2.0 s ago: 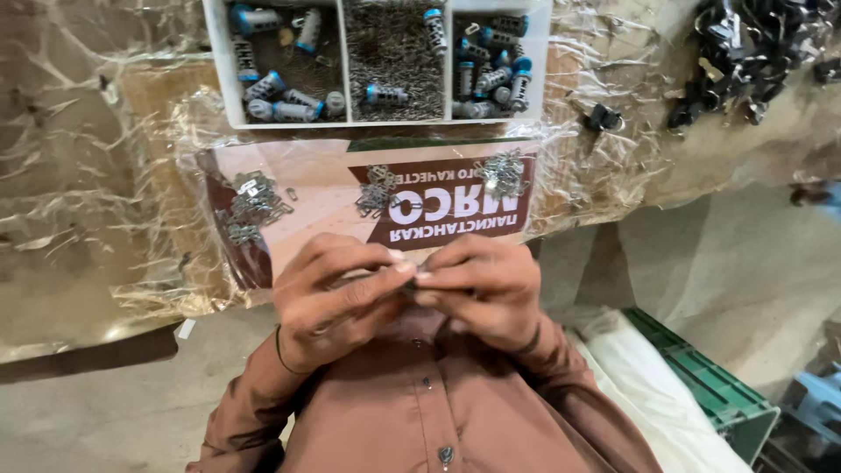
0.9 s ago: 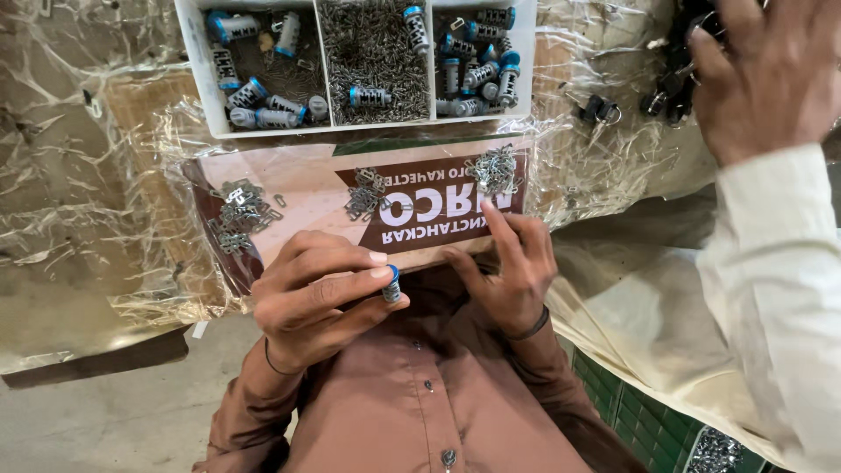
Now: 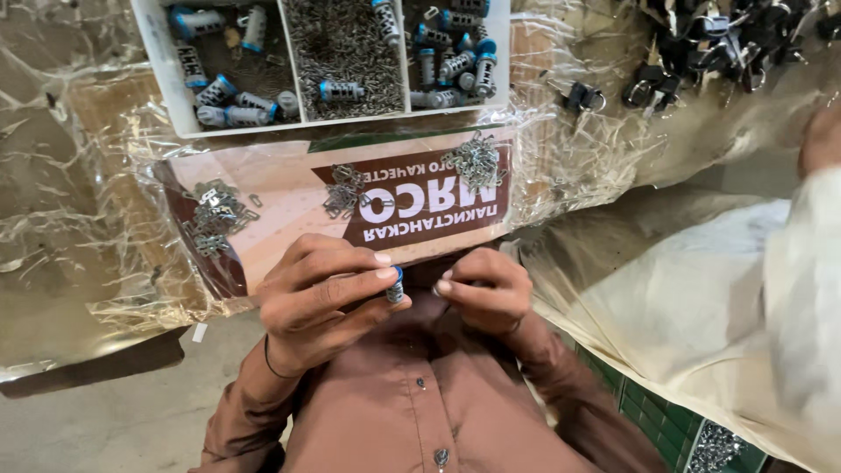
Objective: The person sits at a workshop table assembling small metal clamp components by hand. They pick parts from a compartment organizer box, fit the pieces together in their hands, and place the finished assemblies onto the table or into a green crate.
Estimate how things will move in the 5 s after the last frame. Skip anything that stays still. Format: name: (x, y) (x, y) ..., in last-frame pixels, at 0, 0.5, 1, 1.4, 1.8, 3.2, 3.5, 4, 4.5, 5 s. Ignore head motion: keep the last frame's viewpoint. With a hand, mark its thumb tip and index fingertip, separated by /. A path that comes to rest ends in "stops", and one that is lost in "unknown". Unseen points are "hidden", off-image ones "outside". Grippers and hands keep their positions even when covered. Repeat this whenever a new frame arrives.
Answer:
grey lock cylinder with blue cap: (394, 284) (417, 299) (412, 296) (414, 299) (400, 289) (429, 284) (376, 290) (253, 298) (380, 302) (370, 271)
left hand: (398, 299)/(386, 270) (413, 313)/(411, 286) (407, 308)/(396, 283) (410, 304)/(409, 283) (409, 307)/(394, 276) (426, 291)/(427, 263) (373, 313)/(348, 278) (286, 313)/(232, 283) (378, 317)/(360, 281) (372, 286)/(348, 254)
right hand: (442, 285)/(447, 285) (433, 312)/(438, 305) (427, 304)/(433, 293) (433, 308)/(439, 281) (449, 245)/(484, 210) (449, 289)/(446, 288) (382, 268)/(376, 255) (357, 268)/(343, 256) (403, 318)/(399, 309) (411, 283)/(414, 271)

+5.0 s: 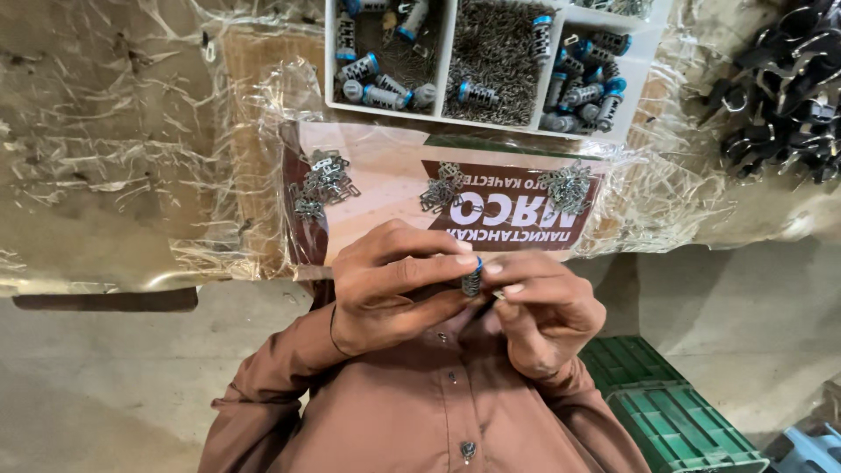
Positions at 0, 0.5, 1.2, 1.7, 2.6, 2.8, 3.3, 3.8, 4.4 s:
grey lock cylinder with blue cap: (472, 277) (474, 283) (502, 254) (529, 255) (482, 256) (495, 279) hidden hidden hidden
black-headed keys on a ring: hidden hidden hidden (676, 229) (518, 246) (510, 283) hidden hidden hidden
left hand: (469, 292)/(469, 259) (470, 302)/(471, 260) (479, 264)/(499, 245) (509, 263)/(524, 242) (481, 270)/(478, 238) (462, 276)/(479, 265) (420, 239)/(402, 219) (445, 245)/(429, 225) (564, 276)/(590, 224)
right hand: (504, 297)/(510, 287) (491, 300)/(497, 288) (701, 148)/(737, 130) (691, 229)/(691, 212) (515, 265)/(534, 236) (519, 264)/(517, 255) (657, 176)/(711, 101) unknown

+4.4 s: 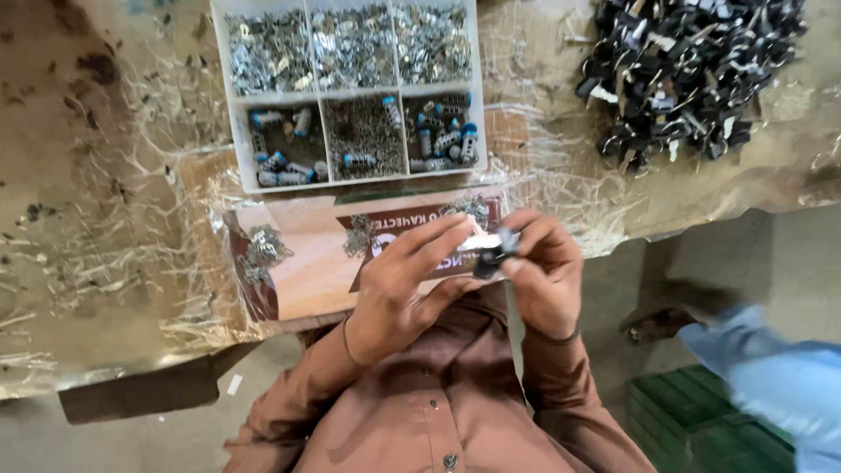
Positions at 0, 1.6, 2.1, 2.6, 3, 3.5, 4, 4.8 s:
grey lock cylinder with blue cap: (359, 159) (359, 159) (359, 159) (359, 159) (359, 159) hidden hidden (335, 159)
black-headed keys on a ring: (490, 251) (429, 267) (368, 247) (446, 251) (571, 201) (567, 188) (552, 178) (552, 178)
left hand: (464, 283)/(460, 233) (420, 275)/(416, 272) (355, 258)/(340, 251) (416, 264)/(411, 260) (283, 183)/(279, 176) (399, 137)/(392, 93) (349, 156)/(349, 131) (324, 175)/(324, 148)
right hand: (513, 257)/(527, 249) (487, 238)/(475, 221) outside (450, 281)/(453, 243) (580, 199)/(571, 179) (546, 163)/(558, 168) (480, 334)/(476, 318) (385, 292)/(379, 264)

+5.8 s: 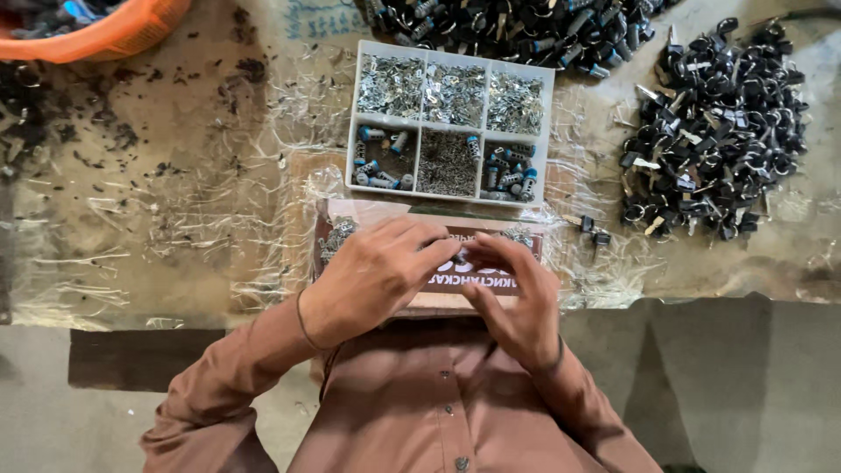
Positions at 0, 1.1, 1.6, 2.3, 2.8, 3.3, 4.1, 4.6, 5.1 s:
grey lock cylinder with blue cap: hidden (415, 273) (397, 281) (461, 310) (456, 316) (400, 311) (437, 315) (453, 319) (460, 317)
left hand: (425, 270)/(449, 244) (424, 286)/(409, 251) (406, 294)/(387, 264) (455, 327)/(456, 288) (452, 326)/(453, 293) (398, 321)/(384, 294) (436, 332)/(432, 299) (450, 335)/(446, 296) (447, 332)/(452, 300)
right hand: (472, 279)/(488, 246) (463, 316)/(474, 295) (447, 322)/(462, 281) (481, 311)/(493, 303) (470, 308)/(471, 306) (405, 310)/(408, 293) (462, 315)/(461, 308) (465, 318)/(496, 308) (473, 314)/(486, 301)

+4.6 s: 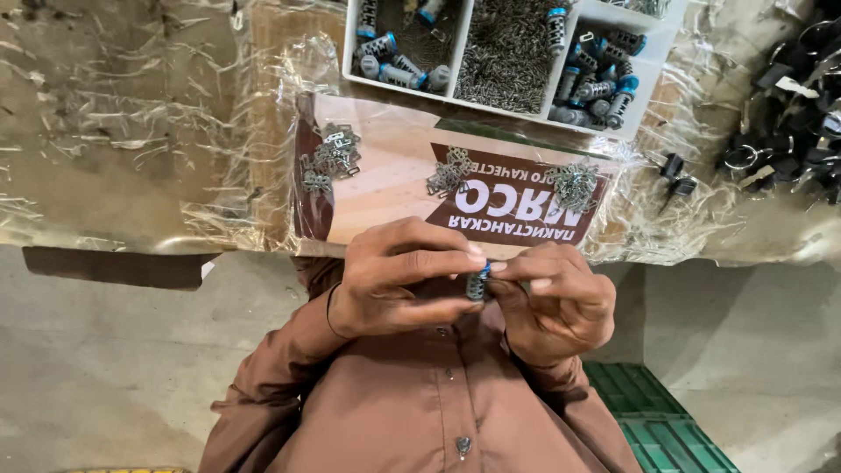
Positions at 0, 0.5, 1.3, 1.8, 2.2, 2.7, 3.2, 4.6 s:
grey lock cylinder with blue cap: (478, 280) (484, 272) (464, 275) (456, 261) (471, 268) (472, 269) (478, 274) (490, 280)
left hand: (472, 302)/(477, 259) (467, 293)/(485, 263) (460, 290)/(461, 254) (454, 285)/(452, 242) (467, 287)/(469, 248) (466, 288)/(469, 250) (474, 288)/(478, 259) (486, 299)/(492, 259)
right hand: (491, 276)/(540, 277) (498, 265)/(517, 251) (474, 267)/(480, 258) (493, 237)/(500, 222) (498, 260)/(503, 252) (521, 269)/(530, 260) (490, 283)/(505, 279) (506, 283)/(524, 272)

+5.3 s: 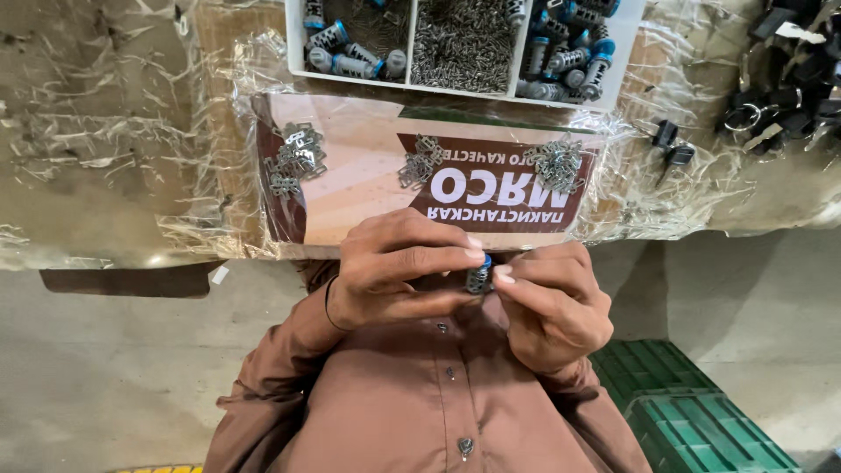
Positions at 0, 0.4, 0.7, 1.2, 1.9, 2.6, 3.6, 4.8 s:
grey lock cylinder with blue cap: (478, 273) (470, 259) (444, 270) (423, 259) (454, 269) (377, 242) (431, 267) (476, 275)
left hand: (470, 291)/(476, 254) (463, 276)/(472, 250) (439, 292)/(433, 251) (425, 280)/(411, 237) (449, 284)/(443, 255) (391, 260)/(361, 224) (433, 285)/(424, 247) (469, 297)/(474, 259)
right hand: (490, 274)/(503, 274) (491, 274)/(491, 265) (478, 268)/(494, 251) (453, 273)/(452, 268) (462, 274)/(476, 270) (424, 243)/(437, 195) (489, 272)/(493, 255) (486, 278)/(498, 248)

